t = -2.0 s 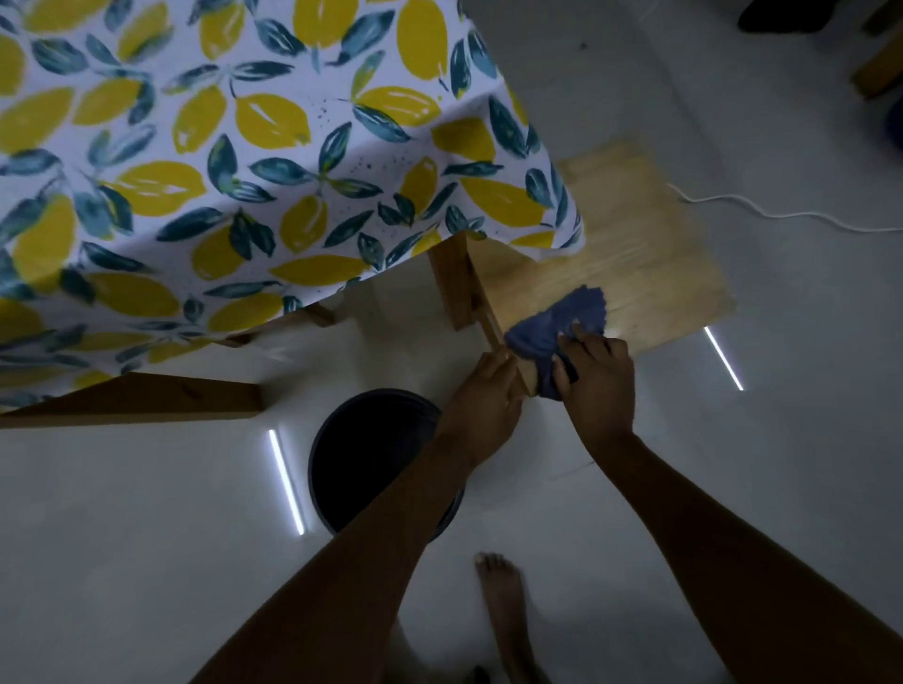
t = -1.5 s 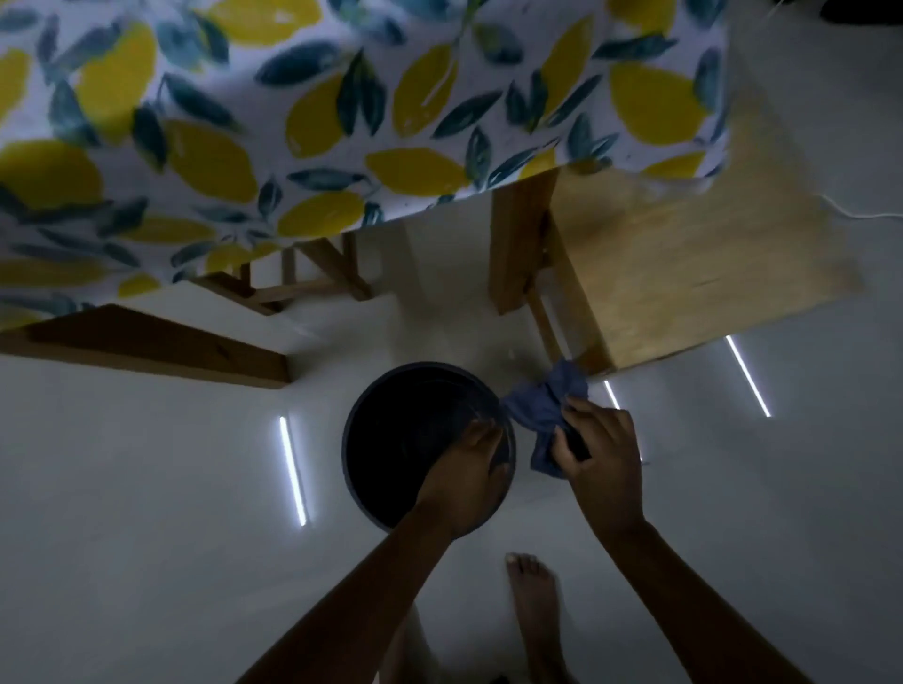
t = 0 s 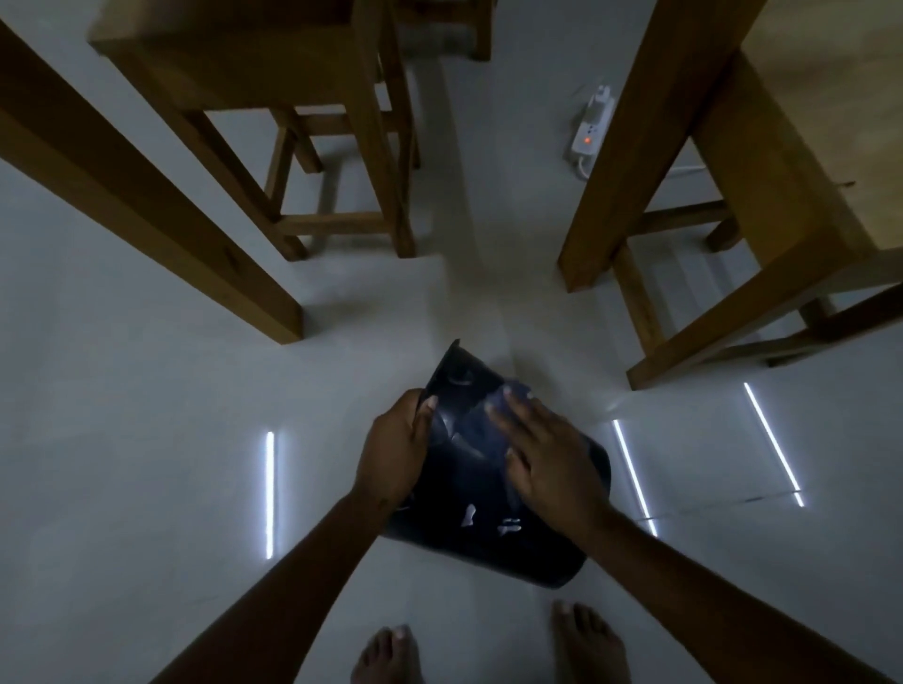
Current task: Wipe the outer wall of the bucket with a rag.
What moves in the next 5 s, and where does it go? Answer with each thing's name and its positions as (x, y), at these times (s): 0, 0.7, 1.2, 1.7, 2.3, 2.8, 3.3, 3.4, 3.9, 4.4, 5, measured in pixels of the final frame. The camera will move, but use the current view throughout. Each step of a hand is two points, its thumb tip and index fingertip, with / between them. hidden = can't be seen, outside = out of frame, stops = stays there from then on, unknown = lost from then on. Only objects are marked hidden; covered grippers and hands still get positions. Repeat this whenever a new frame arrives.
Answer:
blue rag: (491, 420) (502, 419) (526, 441) (535, 455) (514, 420) (524, 440) (523, 455) (516, 449) (511, 449) (520, 422) (541, 446)
black plastic bucket: (483, 477) (482, 478) (484, 481) (473, 477) (478, 475) (472, 474) (468, 477) (467, 476) (467, 478) (473, 470) (481, 457)
left hand: (427, 400)/(434, 406) (429, 391)/(433, 407) (433, 394)/(437, 410) (436, 387)/(434, 400) (440, 377)/(437, 384) (436, 379)/(431, 388) (437, 377)/(430, 387) (442, 379)/(438, 381) (449, 387)/(446, 373) (448, 386)/(442, 360) (444, 395)/(440, 359)
right hand: (514, 445)/(503, 397) (514, 430)/(511, 392) (516, 447)/(521, 409) (510, 484)/(511, 434) (516, 439)/(515, 400) (512, 462)/(511, 420) (493, 484)/(493, 434) (491, 481)/(495, 425) (480, 459)/(483, 408) (513, 423)/(518, 388) (507, 460)/(512, 415)

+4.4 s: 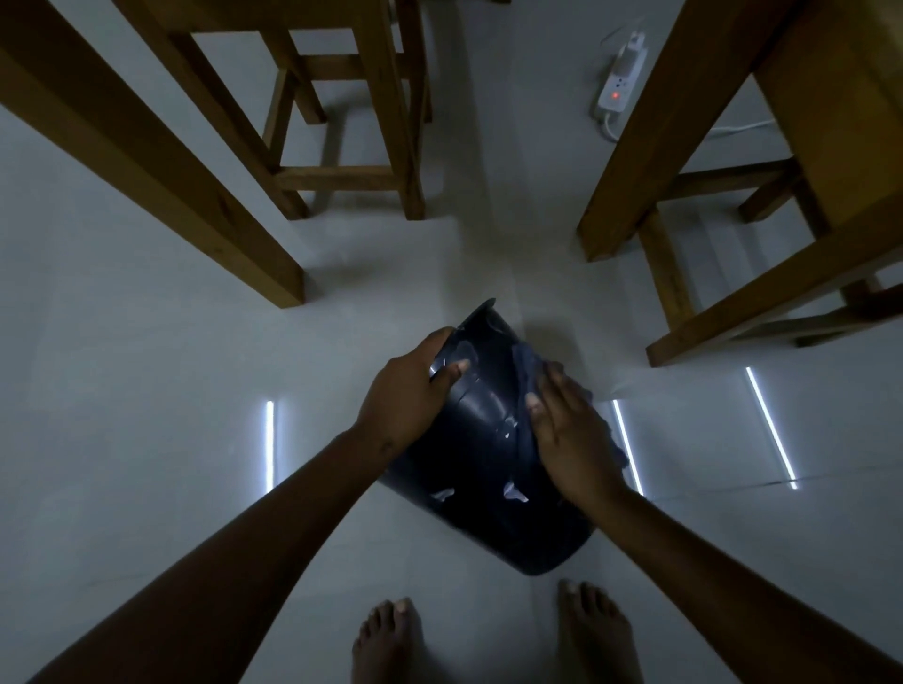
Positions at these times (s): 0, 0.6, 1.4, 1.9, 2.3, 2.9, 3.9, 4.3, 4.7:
blue rag: (539, 395) (563, 421) (559, 402) (555, 424) (558, 422) (533, 411) (542, 381) (531, 403) (528, 410)
black plastic bucket: (488, 444) (497, 431) (496, 430) (503, 427) (503, 425) (499, 426) (507, 422) (501, 428) (496, 430)
left hand: (464, 354)/(456, 326) (459, 364)/(455, 325) (471, 359)/(465, 329) (460, 363)/(459, 332) (465, 355)/(462, 326) (460, 355)/(458, 327) (441, 382)/(440, 360) (460, 340)/(463, 325) (460, 334)/(466, 322)
right hand: (533, 396)/(537, 359) (525, 435)/(531, 388) (535, 409)/(546, 364) (503, 460)/(505, 404) (504, 456)/(503, 403) (489, 420)/(502, 364) (513, 378)/(530, 331) (506, 415)/(504, 366) (509, 425)/(503, 377)

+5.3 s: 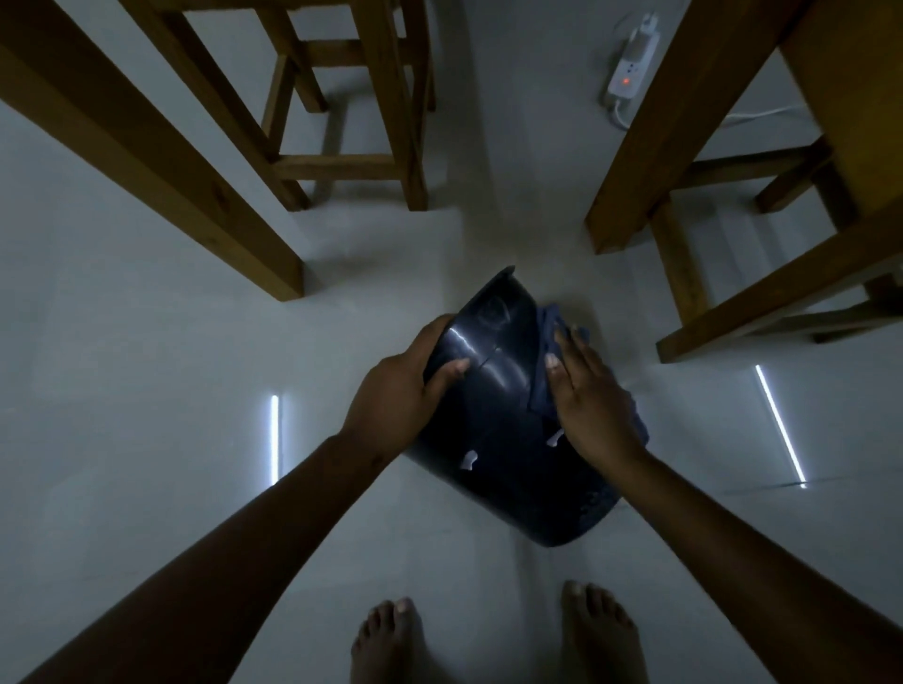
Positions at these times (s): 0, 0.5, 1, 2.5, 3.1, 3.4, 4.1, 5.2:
blue rag: (557, 367) (557, 427) (544, 434) (543, 416) (544, 372) (534, 411) (557, 416) (548, 398)
black plastic bucket: (511, 415) (496, 431) (488, 435) (502, 422) (504, 422) (500, 420) (504, 415) (503, 424)
left hand: (465, 351)/(456, 306) (471, 335)/(462, 301) (465, 336)/(460, 303) (459, 332)/(462, 331) (457, 329)/(459, 336) (463, 348)/(456, 345) (466, 340)/(462, 329) (467, 332)/(467, 313)
right hand: (551, 368)/(563, 328) (505, 455)/(510, 399) (494, 457)/(508, 395) (497, 457)/(497, 398) (537, 375)/(547, 330) (503, 424)/(508, 367) (510, 445)/(515, 388) (521, 412)/(525, 357)

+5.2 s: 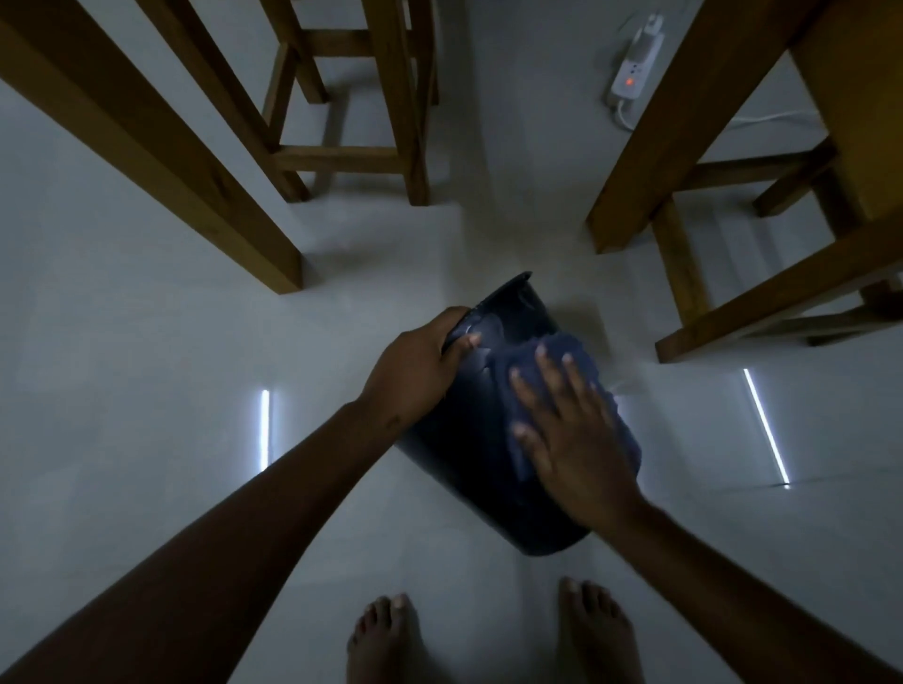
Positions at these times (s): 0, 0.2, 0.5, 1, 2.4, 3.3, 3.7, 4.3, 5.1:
blue rag: (553, 395) (570, 392) (557, 382) (566, 368) (536, 364) (554, 378) (541, 388) (547, 367) (543, 402)
left hand: (473, 327)/(473, 309) (471, 329)/(471, 311) (472, 322)/(471, 305) (458, 352)/(459, 323) (451, 352)/(455, 341) (454, 338)/(468, 318) (463, 344)/(474, 324) (461, 338)/(475, 322) (440, 358)/(449, 371)
right hand: (526, 409)/(530, 354) (546, 420)/(558, 367) (539, 400)/(544, 344) (551, 380)/(563, 330) (526, 375)/(534, 330) (529, 383)/(533, 336) (500, 411)/(513, 351) (545, 355)/(561, 310) (524, 429)/(523, 378)

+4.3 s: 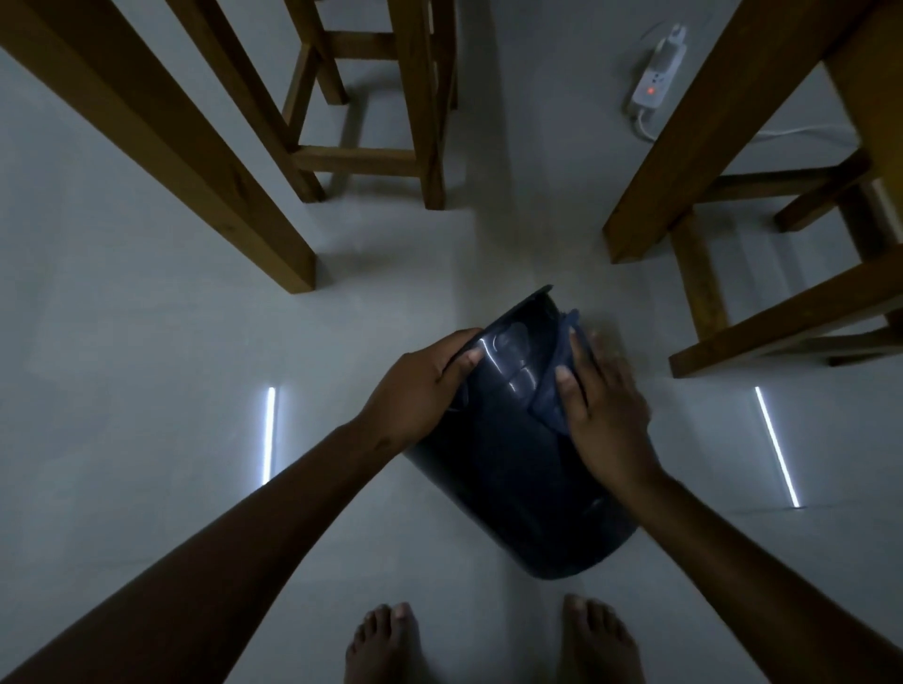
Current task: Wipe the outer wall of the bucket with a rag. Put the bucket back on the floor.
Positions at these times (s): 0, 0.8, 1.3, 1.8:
blue rag: (562, 378) (557, 414) (668, 393) (684, 452)
black plastic bucket: (516, 437) (513, 448) (494, 350) (493, 375)
left hand: (475, 346)/(490, 330) (453, 366)/(462, 379) (514, 424)/(518, 416) (527, 532)/(520, 486)
right hand: (560, 366)/(577, 320) (536, 441)/(536, 389) (660, 414)/(676, 348) (675, 471)/(689, 408)

